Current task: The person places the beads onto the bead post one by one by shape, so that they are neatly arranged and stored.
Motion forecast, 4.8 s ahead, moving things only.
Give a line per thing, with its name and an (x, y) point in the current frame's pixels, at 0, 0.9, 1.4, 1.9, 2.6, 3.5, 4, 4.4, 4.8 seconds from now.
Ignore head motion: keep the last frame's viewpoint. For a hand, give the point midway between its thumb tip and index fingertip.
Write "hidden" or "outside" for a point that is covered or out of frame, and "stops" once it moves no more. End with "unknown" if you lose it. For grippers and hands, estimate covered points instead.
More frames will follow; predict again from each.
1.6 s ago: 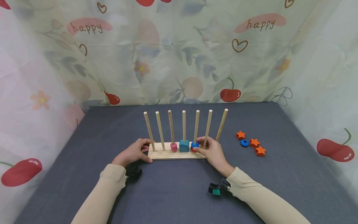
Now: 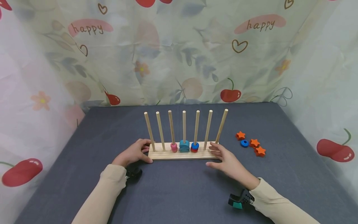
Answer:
blue round bead: (244, 143) (244, 143) (244, 143) (245, 143) (247, 133) (230, 102) (211, 105) (201, 108) (199, 112)
right hand: (207, 150) (246, 130) (243, 137) (241, 141) (242, 133) (228, 104) (209, 105) (199, 109) (197, 112)

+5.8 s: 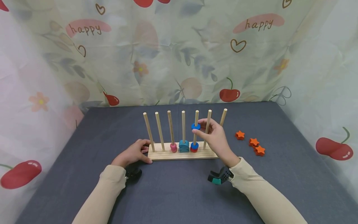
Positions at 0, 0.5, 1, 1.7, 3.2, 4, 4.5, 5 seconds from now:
blue round bead: (196, 127) (195, 141) (195, 143) stops
orange star bead: (260, 151) (260, 151) (260, 151) (260, 151) (260, 151) (260, 149) (253, 132) (247, 116)
right hand: (195, 125) (194, 139) (194, 141) (194, 142) (252, 143) (253, 146) (247, 130) (240, 114)

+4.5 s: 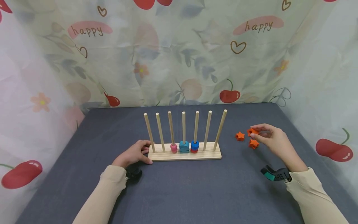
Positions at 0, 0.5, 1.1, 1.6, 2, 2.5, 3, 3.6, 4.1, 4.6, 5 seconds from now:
orange star bead: (253, 133) (246, 116) (236, 102) (225, 97) (217, 102) (212, 108) (209, 116) (207, 131) (205, 144) (204, 148) (204, 147)
right hand: (247, 131) (240, 115) (232, 104) (222, 97) (216, 100) (210, 107) (208, 114) (207, 131) (205, 143) (204, 147) (204, 146)

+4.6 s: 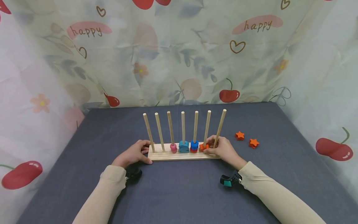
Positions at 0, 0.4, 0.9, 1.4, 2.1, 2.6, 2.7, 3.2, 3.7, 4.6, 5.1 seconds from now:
orange star bead: (253, 143) (253, 143) (253, 143) (253, 143) (254, 142) (254, 141) (254, 139) (248, 125) (240, 116) (226, 101) (214, 105)
right hand: (204, 146) (204, 146) (214, 139) (239, 130) (249, 139) (250, 140) (249, 137) (243, 122) (237, 114) (223, 100) (213, 105)

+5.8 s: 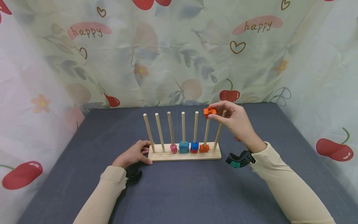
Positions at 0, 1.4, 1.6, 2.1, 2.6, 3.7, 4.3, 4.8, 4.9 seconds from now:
orange star bead: (210, 113) (205, 142) stops
orange star bead: (240, 136) (240, 136) (240, 136) (240, 136) hidden (238, 134) (237, 121) (239, 112) (238, 111)
right hand: (209, 112) (205, 141) (205, 143) (206, 141) (226, 132) (234, 133) (232, 119) (235, 112) (236, 111)

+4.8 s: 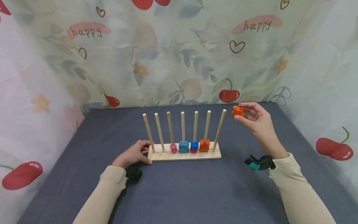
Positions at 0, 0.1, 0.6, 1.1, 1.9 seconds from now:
orange star bead: (238, 111) (238, 110) (233, 98) (213, 105) (209, 118)
right hand: (235, 111) (235, 110) (231, 98) (212, 105) (207, 118)

